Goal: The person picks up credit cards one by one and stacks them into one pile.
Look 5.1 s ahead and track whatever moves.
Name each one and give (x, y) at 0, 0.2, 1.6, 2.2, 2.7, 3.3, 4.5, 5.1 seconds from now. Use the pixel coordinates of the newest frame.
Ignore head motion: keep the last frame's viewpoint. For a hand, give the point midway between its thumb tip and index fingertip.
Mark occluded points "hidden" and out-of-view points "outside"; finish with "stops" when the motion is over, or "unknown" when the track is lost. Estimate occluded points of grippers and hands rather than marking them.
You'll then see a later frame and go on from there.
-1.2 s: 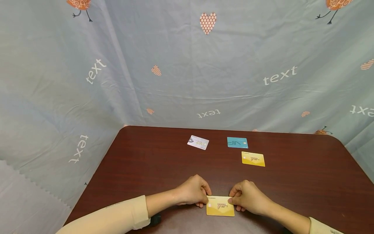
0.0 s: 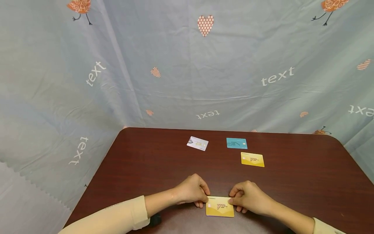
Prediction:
left hand: (200, 199) (201, 195) (213, 162) (222, 158) (228, 156) (232, 153) (235, 157) (234, 157)
right hand: (220, 200) (223, 199) (249, 172) (256, 165) (258, 160) (259, 158) (252, 160) (253, 161)

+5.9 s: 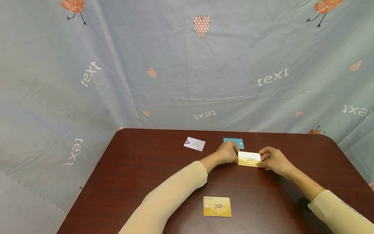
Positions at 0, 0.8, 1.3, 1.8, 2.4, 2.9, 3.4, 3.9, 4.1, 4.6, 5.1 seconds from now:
yellow credit card: (249, 159) (248, 161) (246, 160) (243, 162) (239, 164) (235, 166) (232, 168) (229, 172) (227, 174) (224, 179) (222, 184)
left hand: (230, 157) (229, 157) (228, 155) (225, 157) (221, 159) (216, 161) (212, 163) (210, 167) (208, 169) (204, 174) (203, 179)
right hand: (249, 159) (248, 158) (246, 159) (244, 160) (240, 161) (236, 163) (233, 165) (230, 168) (229, 171) (225, 174) (222, 179)

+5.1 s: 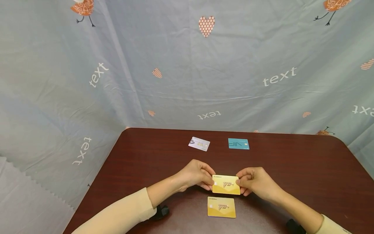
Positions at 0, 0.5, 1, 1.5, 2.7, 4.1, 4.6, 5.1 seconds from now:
yellow credit card: (226, 185) (222, 194) (222, 200) (222, 205) stops
left hand: (207, 179) (204, 188) (203, 194) (203, 200) (201, 201) (190, 159) (184, 148) (181, 140)
right hand: (226, 179) (222, 188) (221, 194) (221, 199) (221, 202) (221, 164) (216, 154) (211, 145)

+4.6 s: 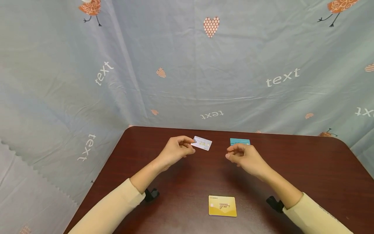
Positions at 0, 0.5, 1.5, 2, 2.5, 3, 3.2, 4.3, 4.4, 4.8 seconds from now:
left hand: (187, 147) (184, 139) (185, 134) (187, 137) stops
right hand: (218, 154) (213, 145) (208, 136) (204, 140) (202, 143) stops

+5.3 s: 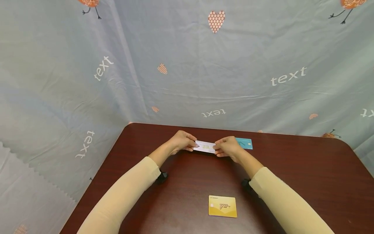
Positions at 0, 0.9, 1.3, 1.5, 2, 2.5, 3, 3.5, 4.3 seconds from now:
white VIP card: (205, 147) (212, 154) (215, 158) (216, 161) (218, 165) (219, 171) (221, 178) (223, 186) (223, 199)
left hand: (190, 142) (196, 150) (199, 153) (200, 156) (200, 159) (202, 166) (203, 172) (205, 181) (206, 194)
right hand: (205, 145) (213, 152) (216, 155) (217, 157) (219, 162) (221, 167) (221, 173) (223, 181) (224, 194)

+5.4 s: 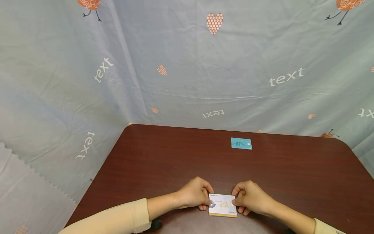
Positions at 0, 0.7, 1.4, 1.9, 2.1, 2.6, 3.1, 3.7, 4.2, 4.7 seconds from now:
left hand: (205, 200) (203, 200) (204, 194) (205, 182) (206, 178) (209, 164) (214, 150) (219, 143) (223, 136) (223, 137)
right hand: (223, 200) (224, 201) (226, 196) (232, 185) (235, 180) (241, 167) (244, 158) (244, 149) (245, 143) (244, 141)

